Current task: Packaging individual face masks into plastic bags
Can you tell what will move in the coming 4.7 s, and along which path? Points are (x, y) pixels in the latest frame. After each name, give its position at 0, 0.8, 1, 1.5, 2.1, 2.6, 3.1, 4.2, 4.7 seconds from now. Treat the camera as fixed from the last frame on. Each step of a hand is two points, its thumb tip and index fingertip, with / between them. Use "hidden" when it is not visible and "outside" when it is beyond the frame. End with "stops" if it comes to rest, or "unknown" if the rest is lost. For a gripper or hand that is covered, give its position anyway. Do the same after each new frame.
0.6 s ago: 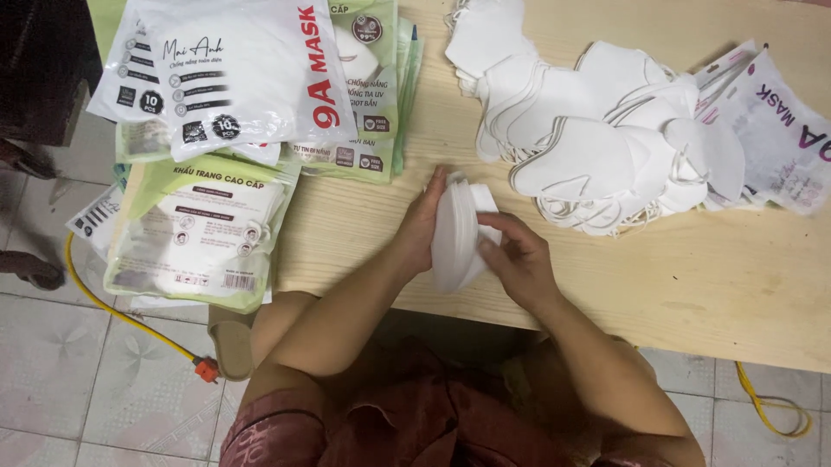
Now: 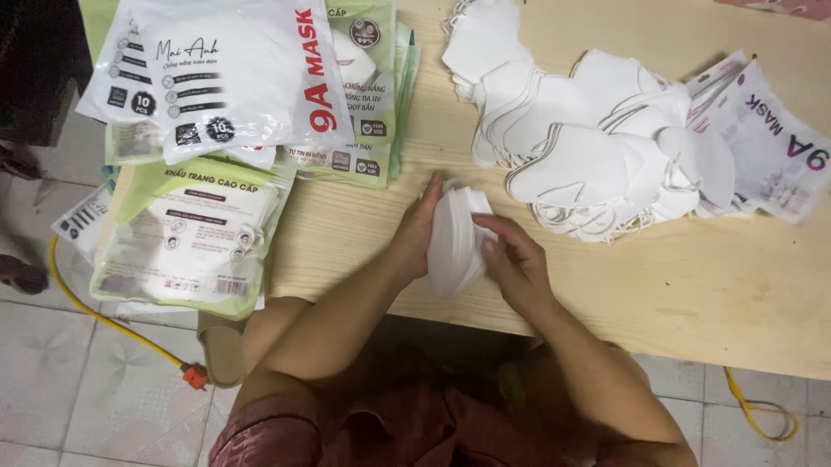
stack of white face masks: (457, 239) (458, 240) (457, 241) (457, 241) (457, 242) (460, 242) (463, 240) (419, 183) (435, 194)
single white face mask: hidden hidden hidden hidden hidden hidden hidden (491, 239) (563, 204)
left hand: (440, 175)/(462, 191) (440, 174)/(462, 191) (440, 173)/(463, 190) (440, 174)/(461, 191) (441, 175)/(458, 193) (443, 175)/(460, 192) (441, 172)/(451, 190) (446, 199)/(392, 171) (439, 231)/(429, 217)
right hand: (486, 241)/(477, 218) (478, 250)/(480, 219) (483, 242)/(476, 214) (485, 243)/(482, 210) (475, 244)/(472, 221) (486, 237)/(484, 206) (476, 245)/(485, 204) (495, 256)/(509, 216) (565, 213)/(568, 195)

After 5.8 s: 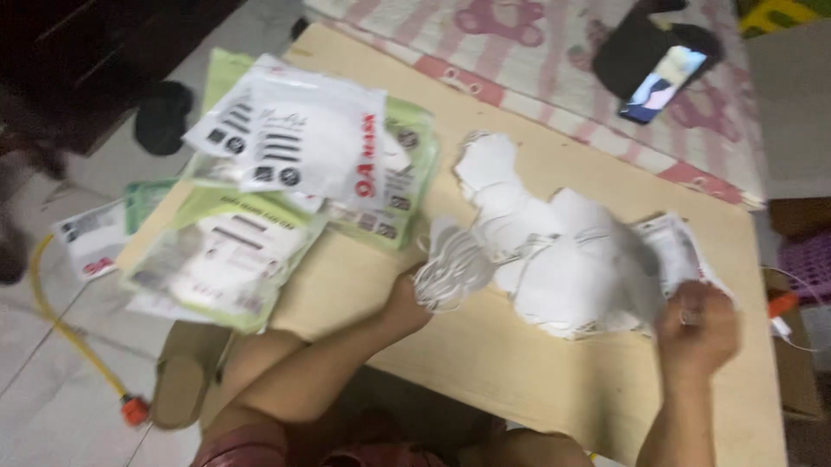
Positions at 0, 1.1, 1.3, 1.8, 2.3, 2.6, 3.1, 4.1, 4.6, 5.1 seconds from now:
stack of white face masks: (453, 263) (704, 342) (696, 335) (556, 333) (519, 354) (519, 353) (495, 341) (461, 403) (456, 353) (457, 358)
purple-lettered 9A mask bag: (678, 266) (543, 289) (537, 279) (452, 296) (431, 308) (431, 315) (441, 327) (456, 402) (454, 346) (457, 350)
left hand: (431, 259)/(417, 239) (592, 335)/(594, 292) (578, 333)/(588, 282) (481, 358)/(482, 346) (470, 332)/(479, 302) (474, 342)/(489, 309) (481, 354)/(504, 325) (478, 365)/(469, 306) (423, 306)/(432, 316) (429, 307)/(433, 311)
right hand: (689, 291)/(687, 292) (707, 358)/(735, 365) (699, 351)/(720, 354) (575, 342)/(588, 322) (541, 353)/(539, 328) (533, 350)/(533, 325) (509, 344)/(512, 325) (464, 402)/(462, 379) (550, 333)/(581, 305) (503, 324)/(504, 319)

